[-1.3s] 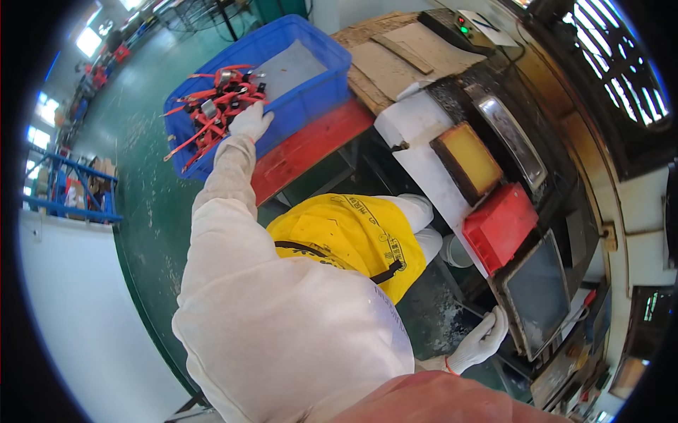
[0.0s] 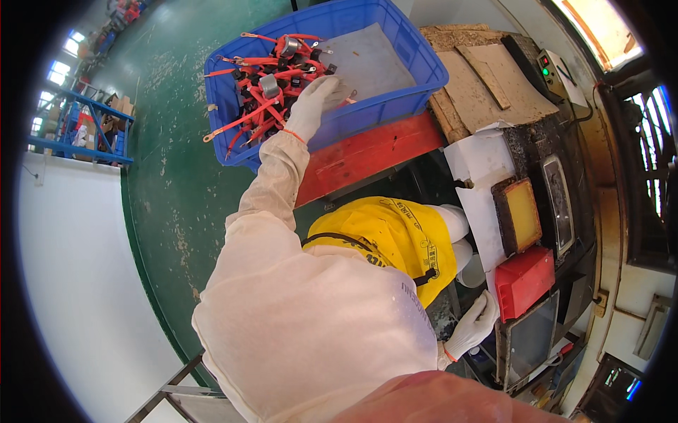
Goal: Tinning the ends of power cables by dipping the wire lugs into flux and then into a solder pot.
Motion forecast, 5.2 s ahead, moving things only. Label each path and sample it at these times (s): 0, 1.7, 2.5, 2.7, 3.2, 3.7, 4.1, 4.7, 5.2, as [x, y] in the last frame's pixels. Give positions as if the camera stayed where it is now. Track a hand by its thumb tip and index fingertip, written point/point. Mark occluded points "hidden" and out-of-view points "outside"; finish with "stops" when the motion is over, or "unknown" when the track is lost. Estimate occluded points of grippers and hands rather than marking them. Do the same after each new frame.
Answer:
red cable assembly with black core and metal lugs: [269, 88] [461, 173] [465, 246] [458, 250] [438, 251] [421, 251] stops
red cable assembly with black core and metal lugs: [288, 48] [288, 48] [288, 48] [288, 48] [288, 48] [288, 48] [292, 42] [279, 37] [273, 23]
left hand: [330, 81]/[338, 79] [443, 170]/[458, 157] [467, 237]/[468, 234] [464, 238]/[460, 236] [408, 180]/[406, 174] [388, 137]/[386, 134] [313, 40]/[297, 37] [292, 38]/[271, 37] [290, 21]/[269, 20]
right hand: [486, 299]/[487, 294] [467, 284]/[471, 279] [452, 261]/[463, 246] [451, 258]/[466, 247] [435, 262]/[447, 249] [421, 257]/[428, 248] [419, 255]/[426, 246] stops

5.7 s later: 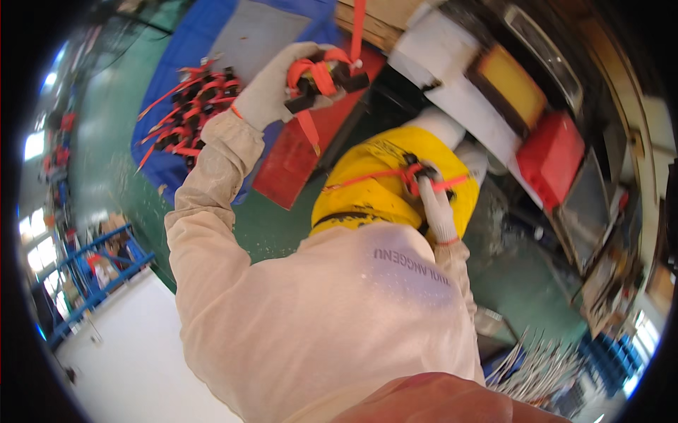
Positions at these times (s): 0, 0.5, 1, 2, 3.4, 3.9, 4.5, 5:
red cable assembly with black core and metal lugs: [421, 177] [410, 182] [403, 185] [432, 155] [510, 171] [538, 184] [555, 165] [549, 151]
red cable assembly with black core and metal lugs: [321, 79] [405, 144] [413, 158] [402, 151] [477, 152] [509, 161] [530, 143] [523, 135]
left hand: [314, 55]/[330, 56] [412, 123]/[411, 146] [427, 139]/[415, 152] [394, 140]/[412, 145] [478, 139]/[499, 154] [502, 152]/[521, 163] [526, 136]/[539, 159] [513, 126]/[532, 146]
right hand: [424, 178]/[420, 164] [425, 184]/[419, 165] [418, 190]/[423, 167] [464, 169]/[448, 150] [499, 218]/[491, 204] [528, 222]/[515, 206] [549, 192]/[538, 179] [547, 173]/[539, 163]

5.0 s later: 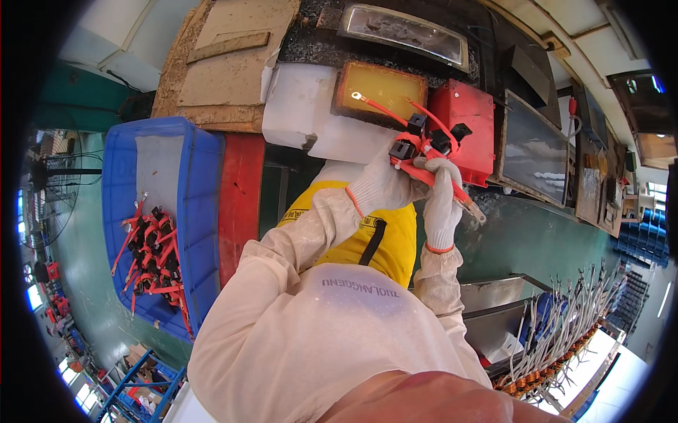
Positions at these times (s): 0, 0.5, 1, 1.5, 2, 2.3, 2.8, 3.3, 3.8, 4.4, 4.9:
red cable assembly with black core and metal lugs: [441, 142] [442, 141] [490, 108] [483, 84] [472, 78] [478, 77] [483, 76] [484, 74] stops
red cable assembly with black core and metal lugs: [409, 141] [410, 140] [459, 101] [453, 74] [444, 71] [450, 70] [455, 70] [455, 70] [452, 64] [457, 66] [458, 66]
left hand: [396, 137]/[422, 147] [403, 138]/[426, 149] [446, 94]/[476, 110] [433, 72]/[467, 84] [436, 68]/[456, 80] [449, 71]/[462, 80] [453, 74]/[472, 82] [447, 78]/[471, 79] [451, 68]/[468, 71] [461, 65]/[476, 73] [460, 69]/[472, 76]
right hand: [444, 171]/[431, 165] [446, 171]/[432, 165] [493, 140]/[482, 130] [485, 106]/[474, 99] [476, 100]/[466, 95] [481, 97]/[470, 90] [486, 98]/[476, 92] [489, 89]/[478, 85] [481, 77]/[470, 73] [486, 79]/[474, 74] [485, 84]/[474, 76]

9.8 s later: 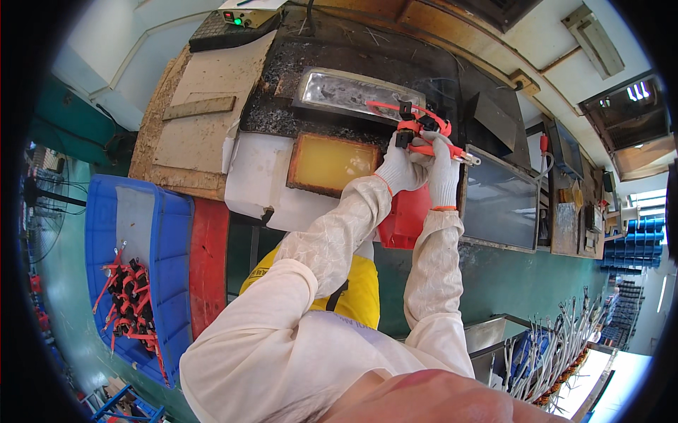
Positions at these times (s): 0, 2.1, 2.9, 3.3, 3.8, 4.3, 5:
red cable assembly with black core and metal lugs: [432, 124] [221, 133] [208, 153] [210, 155] [224, 121] [216, 134] [205, 135]
red cable assembly with black core and metal lugs: [407, 125] [202, 140] [201, 160] [202, 161] [214, 126] [204, 127] [199, 130]
left hand: [410, 127]/[422, 136] [191, 131]/[210, 127] [188, 151]/[196, 151] [190, 151]/[198, 151] [205, 117]/[212, 119] [192, 118]/[195, 124] [204, 145]/[194, 119]
right hand: [438, 141]/[425, 135] [376, 202]/[371, 189] [420, 189]/[414, 182] [417, 190]/[412, 182] stops

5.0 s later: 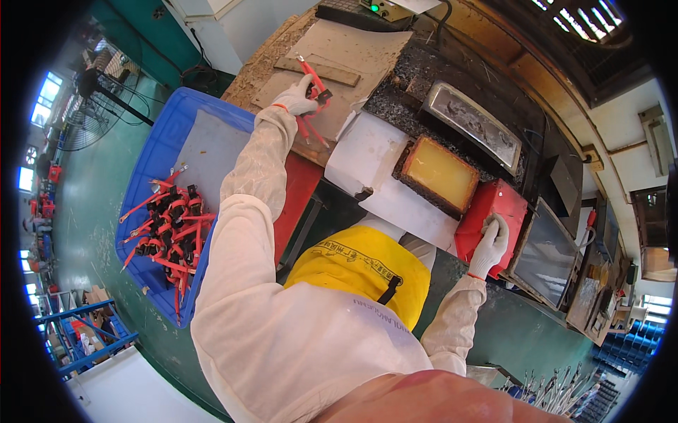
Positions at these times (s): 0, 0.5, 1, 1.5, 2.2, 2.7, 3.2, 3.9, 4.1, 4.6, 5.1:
red cable assembly with black core and metal lugs: [320, 98] [329, 98] [342, 103] [332, 106] stops
left hand: [317, 106]/[311, 79] [328, 110]/[334, 94] [347, 111]/[348, 100] [307, 92]/[302, 85] [308, 101]/[302, 90] [304, 99]/[297, 88] [292, 159]/[289, 146] [238, 194]/[229, 182] [215, 194]/[212, 185] [170, 207]/[156, 204] [167, 213]/[161, 206]

